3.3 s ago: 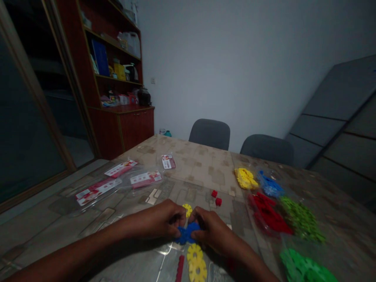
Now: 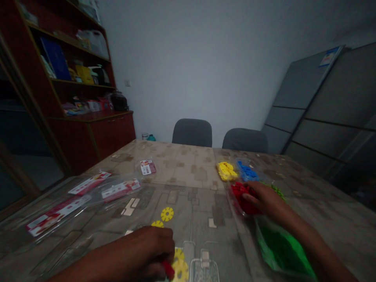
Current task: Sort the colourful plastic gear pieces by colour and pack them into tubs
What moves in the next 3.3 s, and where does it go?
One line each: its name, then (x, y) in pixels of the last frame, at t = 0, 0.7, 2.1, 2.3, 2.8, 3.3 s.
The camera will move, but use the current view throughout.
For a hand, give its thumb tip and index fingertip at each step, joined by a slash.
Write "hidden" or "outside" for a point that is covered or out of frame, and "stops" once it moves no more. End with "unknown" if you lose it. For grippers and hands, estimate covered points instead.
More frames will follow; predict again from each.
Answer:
yellow plastic gear: (157, 226) hidden (164, 218) (164, 218) (176, 234) (188, 236)
yellow plastic gear: (167, 214) hidden (167, 215) (167, 215) (177, 233) (188, 235)
bunch of yellow gears: (180, 266) (180, 266) (177, 269) (177, 270) (188, 233) (191, 234)
left hand: (169, 274)/(168, 271) (238, 202)/(244, 199) (163, 220)/(169, 209) (162, 220)/(165, 212) (175, 237)/(171, 229) (181, 246)/(180, 234)
right hand: (244, 195)/(240, 191) (266, 191)/(258, 191) outside/(176, 256) outside/(177, 257) (191, 242)/(188, 231) (194, 243)/(188, 234)

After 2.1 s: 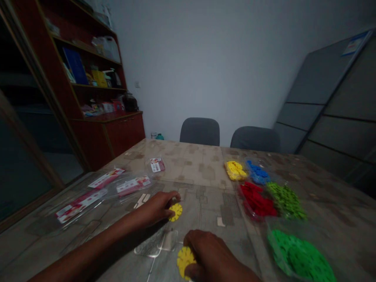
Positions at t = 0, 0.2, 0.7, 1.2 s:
yellow plastic gear: (173, 213) (173, 213) (186, 229) (197, 231)
yellow plastic gear: (176, 211) (176, 210) (186, 228) (197, 230)
bunch of yellow gears: (186, 262) (187, 264) (197, 229) (200, 230)
left hand: (172, 216)/(177, 205) (171, 215)/(174, 207) (184, 232)/(180, 224) (191, 241)/(190, 230)
right hand: (192, 278)/(185, 250) outside/(186, 251) (200, 238)/(197, 227) (203, 239)/(197, 230)

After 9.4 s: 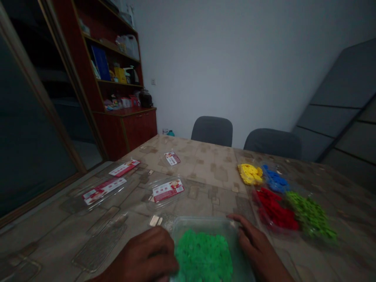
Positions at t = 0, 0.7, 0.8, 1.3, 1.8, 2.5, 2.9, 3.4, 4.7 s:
clear tub of green gears: (204, 253) (202, 254) (202, 255) (206, 257) (206, 257) (206, 257) (206, 257) (213, 251) outside
left hand: (168, 268)/(178, 274) (184, 221)/(180, 220) (185, 222)/(181, 220) outside/(208, 222) outside/(212, 229) outside/(204, 224) (195, 269)/(203, 226) (190, 257)/(205, 225) outside
right hand: (234, 231)/(224, 219) (230, 216)/(226, 225) (229, 215)/(226, 226) (229, 217)/(226, 228) (231, 223)/(224, 213) (215, 256)/(211, 221) (209, 270)/(203, 227) (207, 248)/(201, 225) unknown

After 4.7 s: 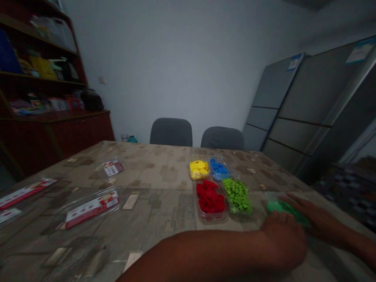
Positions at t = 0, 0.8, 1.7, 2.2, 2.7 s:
clear tub of green gears: (286, 211) (270, 190) stops
clear tub of red pieces: (210, 199) (210, 199) (159, 237) (146, 246) (142, 244)
left hand: (303, 243)/(296, 227) (199, 215)/(205, 212) outside unknown

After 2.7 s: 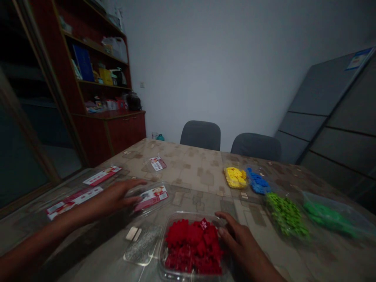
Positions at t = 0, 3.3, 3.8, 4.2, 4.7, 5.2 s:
clear lid with cartoon farmer label: (102, 175) (113, 177) (142, 192) (160, 223) (180, 240) (196, 250)

